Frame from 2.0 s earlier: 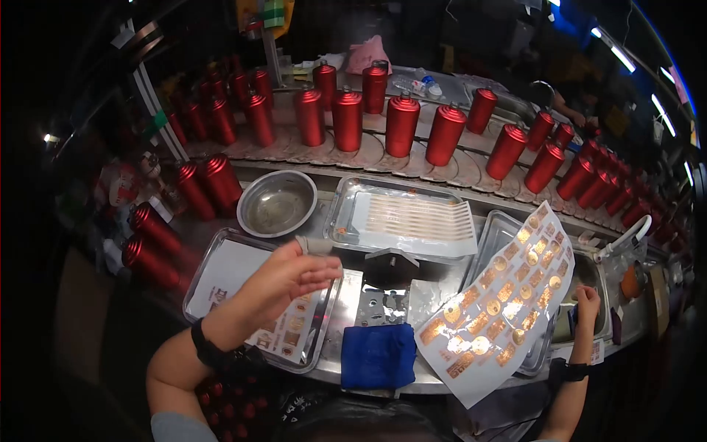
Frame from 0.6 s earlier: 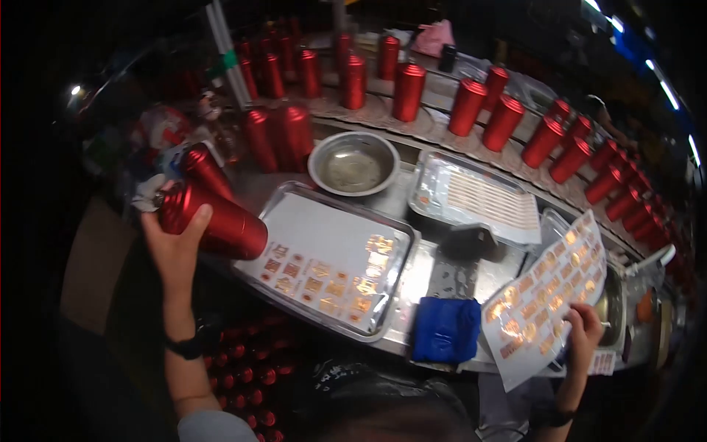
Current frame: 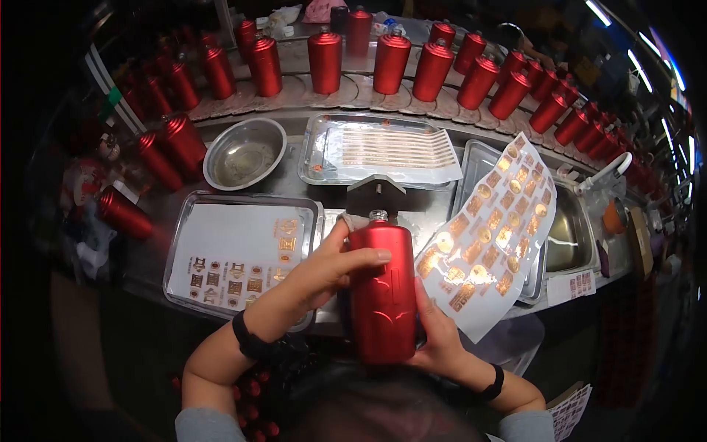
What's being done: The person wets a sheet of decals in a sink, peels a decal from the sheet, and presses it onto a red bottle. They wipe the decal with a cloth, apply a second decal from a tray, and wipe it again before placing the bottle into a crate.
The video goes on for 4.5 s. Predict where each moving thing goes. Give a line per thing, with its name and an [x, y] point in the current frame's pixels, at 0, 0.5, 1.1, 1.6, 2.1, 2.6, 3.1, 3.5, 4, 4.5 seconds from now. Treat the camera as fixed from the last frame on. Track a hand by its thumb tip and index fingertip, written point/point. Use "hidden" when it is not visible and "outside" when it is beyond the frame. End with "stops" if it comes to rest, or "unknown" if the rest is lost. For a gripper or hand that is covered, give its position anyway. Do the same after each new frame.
red bottle: [382, 290] [378, 260] [355, 252] stops
gold Chinese character decal: [286, 240] [286, 240] [284, 236] [283, 238] [274, 234] [218, 230] [207, 221] [224, 224] [262, 231] [351, 240]
left hand: [390, 255]/[375, 225] [398, 235]/[368, 204] [278, 220]/[262, 207] [265, 221]/[237, 208] [258, 220]/[230, 205] [209, 227]/[187, 209] [205, 222]/[197, 196] [202, 208]/[199, 196] [249, 227]/[249, 213] [339, 207]/[344, 185]
right hand: [383, 351]/[418, 277] [386, 323]/[413, 253] [399, 326]/[414, 261] [406, 318]/[415, 259] [409, 319]/[416, 265] [414, 314]/[419, 264] [416, 312]/[419, 266] [414, 312]/[419, 267] [376, 322]/[382, 261] [375, 306]/[385, 252]

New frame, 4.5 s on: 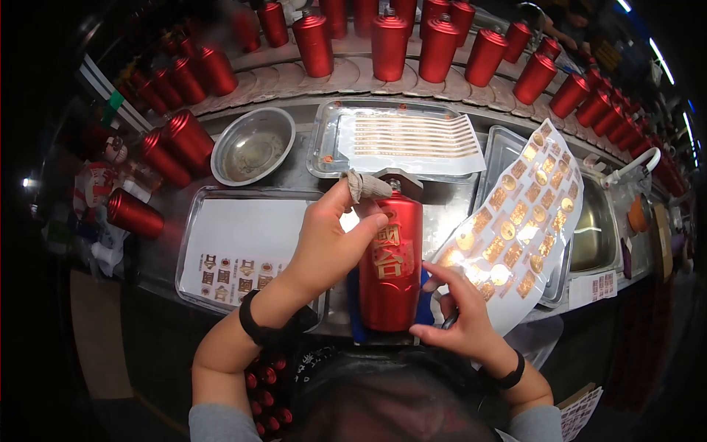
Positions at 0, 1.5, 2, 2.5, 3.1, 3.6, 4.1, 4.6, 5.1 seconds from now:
red bottle: [391, 262] [384, 254] stops
gold Chinese character decal: [389, 249] [385, 233] stops
left hand: [380, 220]/[385, 194] [384, 263]/[358, 215] [388, 267]/[359, 218] unknown
right hand: [416, 321]/[428, 264] [394, 259]/[420, 216] [401, 213]/[419, 190] [389, 202]/[401, 194] [386, 208]/[400, 195] [391, 203]/[398, 195] [386, 207]/[399, 196] [399, 208]/[404, 194] [401, 251]/[414, 214]

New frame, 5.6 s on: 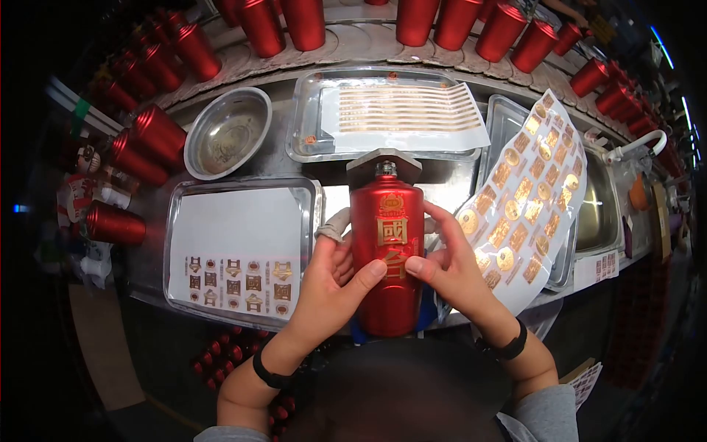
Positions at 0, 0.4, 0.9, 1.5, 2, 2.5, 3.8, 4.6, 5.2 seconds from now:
small blue squeegee card: hidden hidden hidden [444, 298] [446, 303] [451, 310] hidden hidden [440, 266]
left hand: [381, 264]/[353, 211] [386, 269]/[353, 215] [388, 271]/[356, 218] [386, 268]/[358, 216] [395, 265]/[364, 216] [398, 262]/[364, 213] [392, 265]/[359, 214] [390, 235]/[361, 199] [394, 234]/[360, 191]
right hand: [408, 262]/[422, 206] [401, 267]/[421, 205] [398, 267]/[418, 205] [423, 249]/[421, 209] [421, 254]/[426, 205] [425, 262]/[425, 213] [403, 264]/[421, 216] [405, 229]/[422, 196] [425, 204]/[426, 191]

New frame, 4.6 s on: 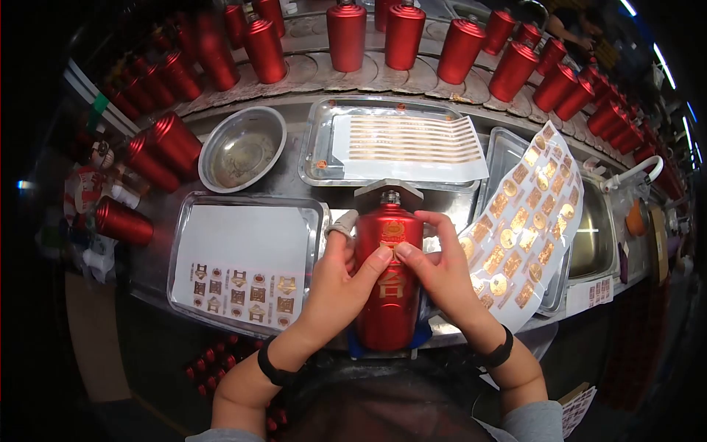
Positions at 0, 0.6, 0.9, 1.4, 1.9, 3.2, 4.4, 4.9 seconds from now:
small blue squeegee card: hidden [432, 283] [455, 244] [417, 226] [384, 262] [455, 263] [429, 321] [427, 323]
left hand: [386, 251]/[362, 219] [390, 251]/[361, 212] [386, 301]/[357, 243] [385, 296]/[358, 248] [369, 292]/[351, 242] [383, 289]/[360, 236] [380, 309]/[383, 280] [372, 280]/[376, 254]
right hand: [400, 248]/[418, 220] [420, 226]/[422, 214] [459, 234]/[458, 217] [414, 217]/[420, 195] [403, 291]/[387, 276] [446, 259]/[456, 251] [414, 289]/[426, 285] [415, 290]/[425, 287]

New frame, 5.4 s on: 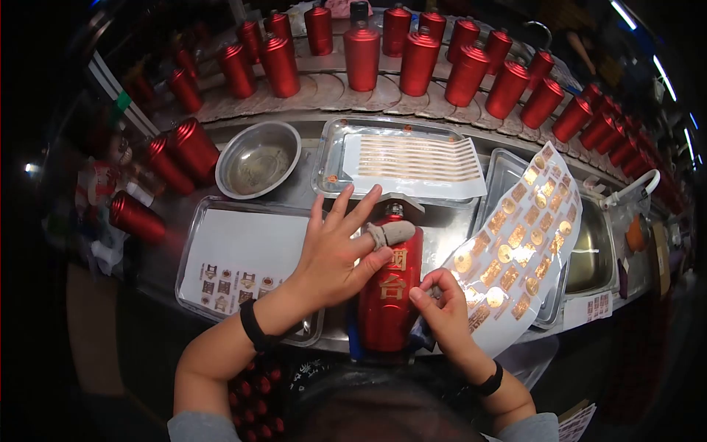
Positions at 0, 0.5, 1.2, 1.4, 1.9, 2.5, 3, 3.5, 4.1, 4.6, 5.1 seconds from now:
red bottle: [389, 282] [387, 284] [400, 280] [406, 282] [405, 281] [410, 278] [414, 279] [406, 283] [402, 302] stops
decal strip with round gold medallion: hidden hidden [569, 230] [569, 230] [572, 230] [564, 232] [585, 240] [578, 258] [611, 239] [488, 335] [394, 335]
small blue squeegee card: [424, 326] [432, 240] [418, 326] [444, 279] [566, 262] [577, 240] [593, 258] [581, 275] [626, 258] hidden hidden
left hand: [385, 254]/[381, 237] [369, 323]/[376, 294] [382, 295]/[364, 247] [390, 295]/[364, 246] [383, 297]/[360, 249] [388, 294]/[367, 254] [389, 294]/[369, 257] [381, 295]/[369, 259] [473, 289]/[477, 205] [489, 320]/[485, 259] [349, 331]/[325, 280]
right hand: [412, 292]/[422, 290] [429, 255]/[439, 229] [422, 327]/[421, 311] [440, 283]/[447, 269] [569, 234]/[563, 243] [573, 220]/[575, 224] [597, 236]/[597, 242] [578, 261]/[584, 264] [614, 246]/[615, 241] [484, 345]/[493, 292] [439, 350]/[438, 349]

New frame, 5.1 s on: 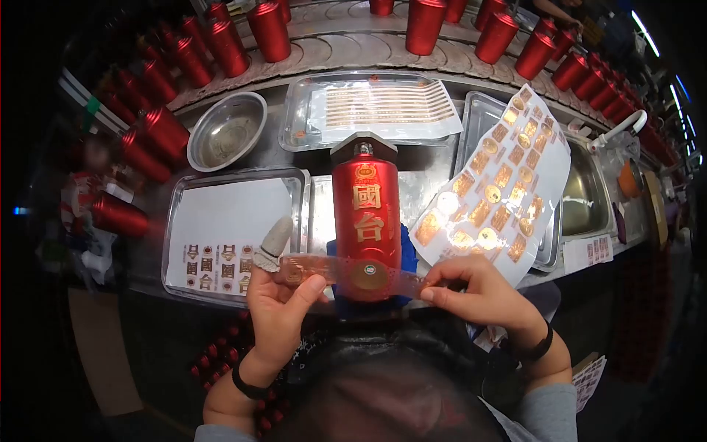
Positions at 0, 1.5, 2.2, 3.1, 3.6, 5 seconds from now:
left hand: [319, 277]/[289, 223] [358, 273]/[326, 214] [359, 262]/[334, 209] [361, 259]/[334, 208] [364, 265]/[333, 207] [359, 255]/[333, 210]
right hand: [427, 294]/[427, 293] [379, 286]/[406, 229] [374, 266]/[404, 229] [394, 250]/[402, 226] [378, 266]/[401, 229] [390, 250]/[399, 225]

